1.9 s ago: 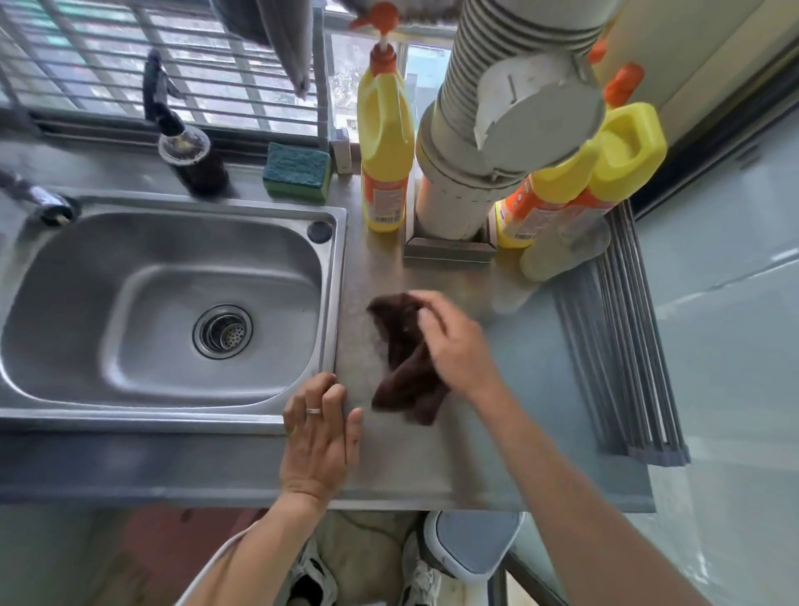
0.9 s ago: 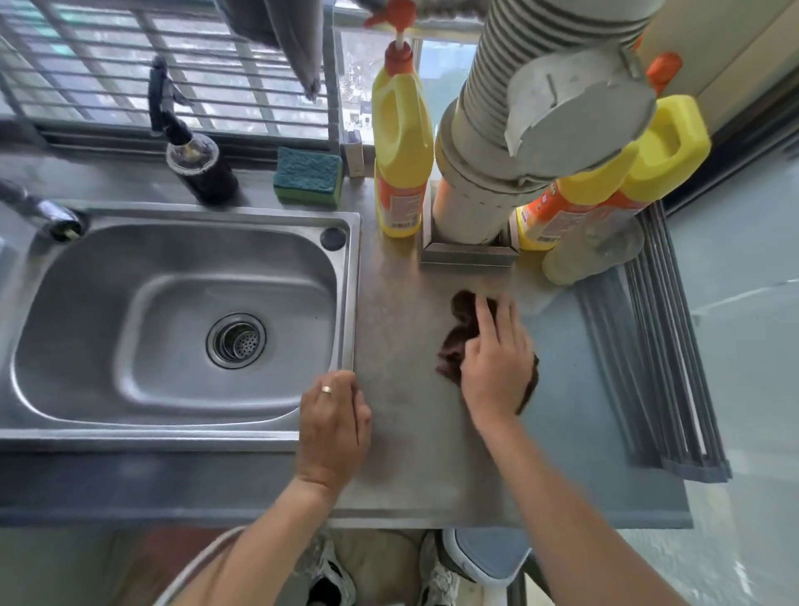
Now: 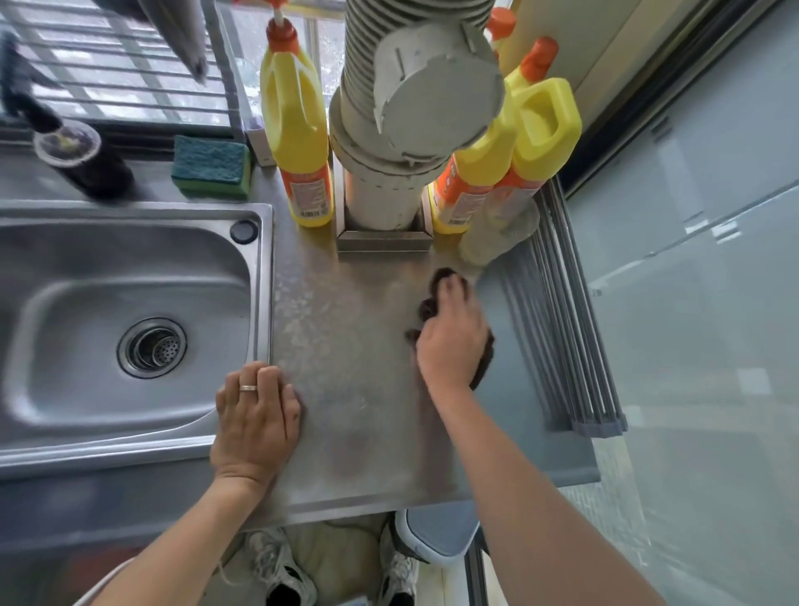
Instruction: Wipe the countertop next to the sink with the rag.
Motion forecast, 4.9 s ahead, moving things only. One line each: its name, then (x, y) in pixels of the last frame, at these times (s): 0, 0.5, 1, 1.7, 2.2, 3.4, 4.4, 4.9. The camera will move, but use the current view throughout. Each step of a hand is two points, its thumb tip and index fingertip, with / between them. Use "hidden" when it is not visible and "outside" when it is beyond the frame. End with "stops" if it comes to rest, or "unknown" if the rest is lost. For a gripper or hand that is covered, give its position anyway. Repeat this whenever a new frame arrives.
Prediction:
dark brown rag: (444, 325) (402, 346) (359, 311) (484, 414) (480, 436) (498, 402) (331, 416) (326, 385)
left hand: (285, 385)/(276, 385) (287, 388)/(275, 386) (282, 385)/(275, 383) (271, 431)/(264, 423) (284, 444)/(275, 435) (274, 438)/(273, 432) (261, 433)/(257, 430) (263, 430)/(261, 426)
right hand: (441, 318)/(449, 282) (404, 350)/(392, 313) (347, 304)/(348, 270) (472, 414)/(488, 375) (478, 449)/(468, 401) (492, 385)/(502, 353) (283, 416)/(276, 374) (294, 391)/(279, 348)

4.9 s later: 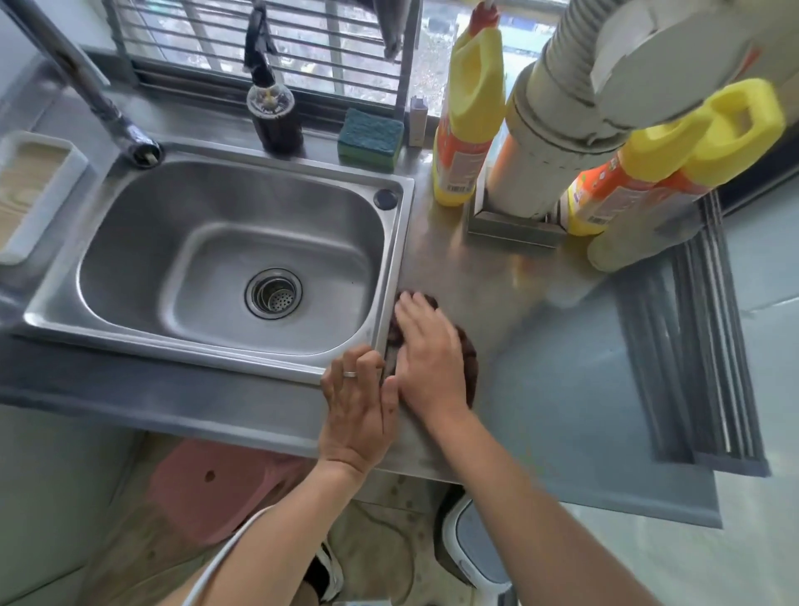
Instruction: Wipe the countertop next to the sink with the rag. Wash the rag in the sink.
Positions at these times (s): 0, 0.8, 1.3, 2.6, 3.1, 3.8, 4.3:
dark brown rag: (439, 350) (455, 276) (537, 354) (605, 481) (302, 427) (96, 367) (252, 322)
left hand: (387, 371)/(381, 370) (385, 369)/(379, 367) (388, 377)/(380, 364) (378, 446)/(371, 421) (198, 410)/(200, 396) outside (116, 302)/(127, 287)
right hand: (410, 348)/(402, 306) (419, 261)/(425, 233) (513, 352)/(506, 318) (577, 468)/(584, 429) (250, 423)/(234, 391) (19, 339)/(32, 354) (246, 260)/(249, 283)

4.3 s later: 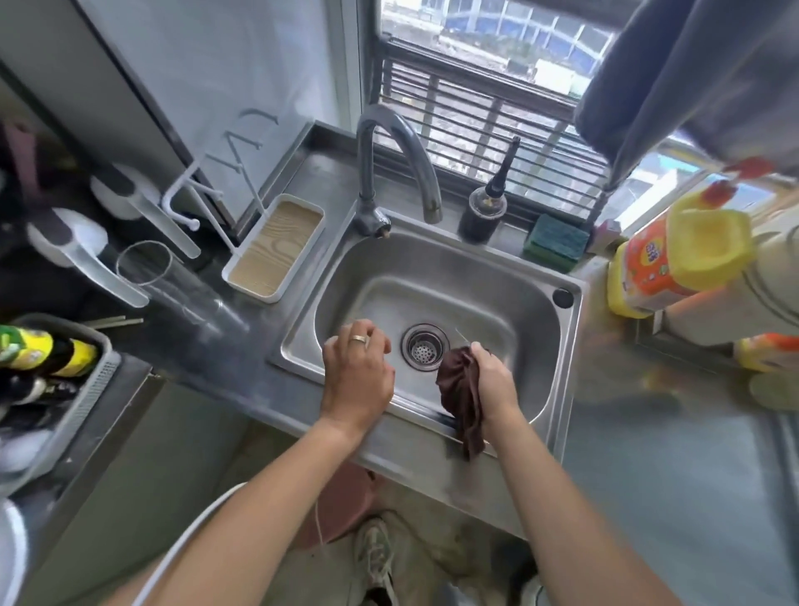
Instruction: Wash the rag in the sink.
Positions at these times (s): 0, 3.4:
dark brown rag: (462, 395) (425, 300)
left hand: (382, 366)/(386, 353) (384, 216)/(389, 221)
right hand: (467, 343)/(458, 358) (437, 260)/(410, 270)

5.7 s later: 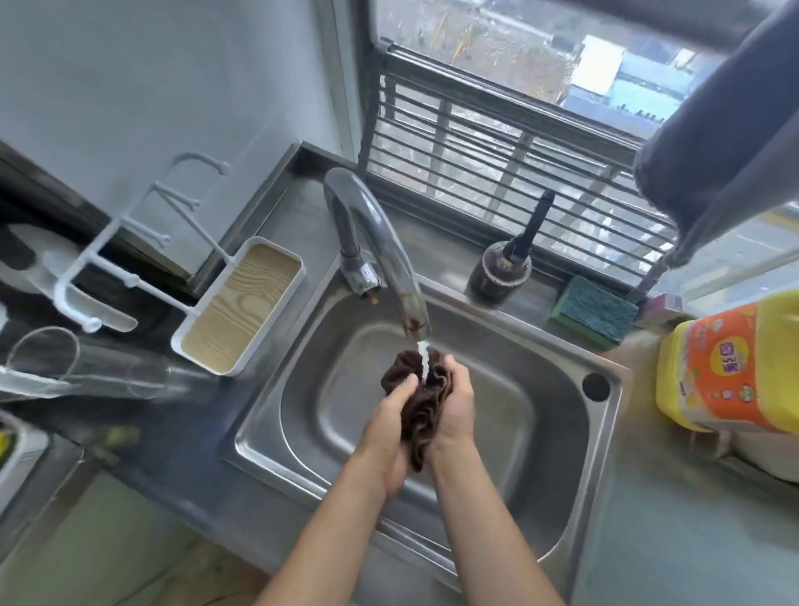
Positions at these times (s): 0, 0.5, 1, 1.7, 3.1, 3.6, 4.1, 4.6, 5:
dark brown rag: (421, 397) (416, 407) (403, 408) (424, 398) (407, 399) (406, 397) (411, 397) (410, 406) (429, 410)
left hand: (414, 378)/(437, 381) (405, 361)/(416, 378) (400, 369)/(401, 375) (402, 379)/(414, 381) (399, 375)/(416, 389) (393, 370)/(412, 380) (403, 378)/(418, 386) (399, 373)/(422, 385) (404, 376)/(424, 392)
right hand: (440, 354)/(414, 359) (431, 362)/(431, 379) (406, 378)/(412, 394) (461, 379)/(457, 378) (401, 390)/(407, 377) (411, 377)/(415, 375) (416, 370)/(408, 377) (413, 379)/(407, 375) (450, 364)/(431, 378)

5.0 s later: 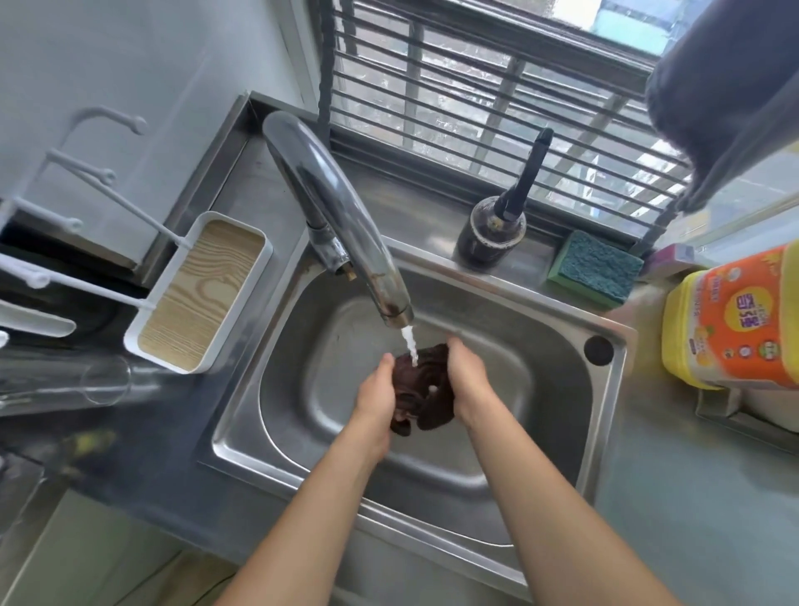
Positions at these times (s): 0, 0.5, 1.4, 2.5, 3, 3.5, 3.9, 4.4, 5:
dark brown rag: (422, 389) (418, 388) (412, 394) (416, 396) (409, 417) (402, 437) (404, 431) (406, 423) (409, 414)
left hand: (393, 354)/(415, 370) (391, 349)/(421, 370) (384, 377)/(382, 369) (410, 367)/(436, 376) (415, 373)/(420, 385) (393, 375)/(419, 389) (389, 361)/(415, 374) (398, 361)/(428, 379) (404, 380)/(418, 397)
right hand: (441, 337)/(422, 353) (442, 341)/(418, 357) (439, 358)/(446, 372) (415, 357)/(423, 345) (405, 362)/(403, 369) (403, 360)/(395, 378) (397, 360)/(396, 371) (408, 362)/(403, 373) (425, 354)/(415, 372)

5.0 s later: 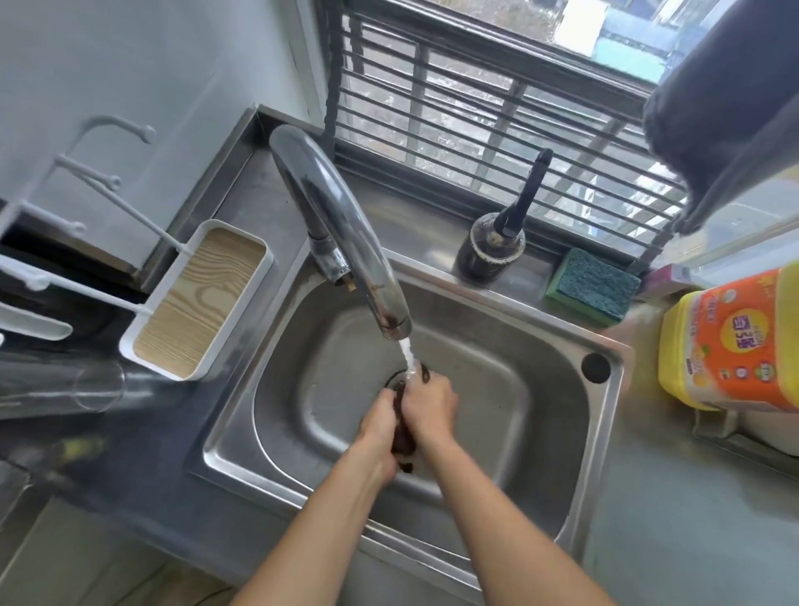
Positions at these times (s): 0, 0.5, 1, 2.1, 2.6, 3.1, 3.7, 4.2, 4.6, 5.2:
dark brown rag: (404, 427) (413, 429) (410, 396) (397, 409) (398, 413) (402, 417) (406, 421) (406, 423) (409, 417) (408, 414)
left hand: (400, 393)/(414, 410) (412, 388)/(420, 412) (379, 380)/(370, 378) (381, 381)/(400, 391) (378, 375)/(403, 393) (388, 371)/(414, 384) (404, 384)/(431, 401) (405, 391)/(421, 407) (383, 409)/(393, 414) (388, 394)/(395, 391)
right hand: (422, 367)/(412, 385) (411, 377)/(400, 390) (439, 367)/(437, 370) (415, 379)/(391, 389) (408, 382)/(393, 391) (406, 378)/(393, 392) (410, 366)/(402, 391) (423, 374)/(408, 394) (424, 404)/(410, 383) (403, 379)/(388, 388)

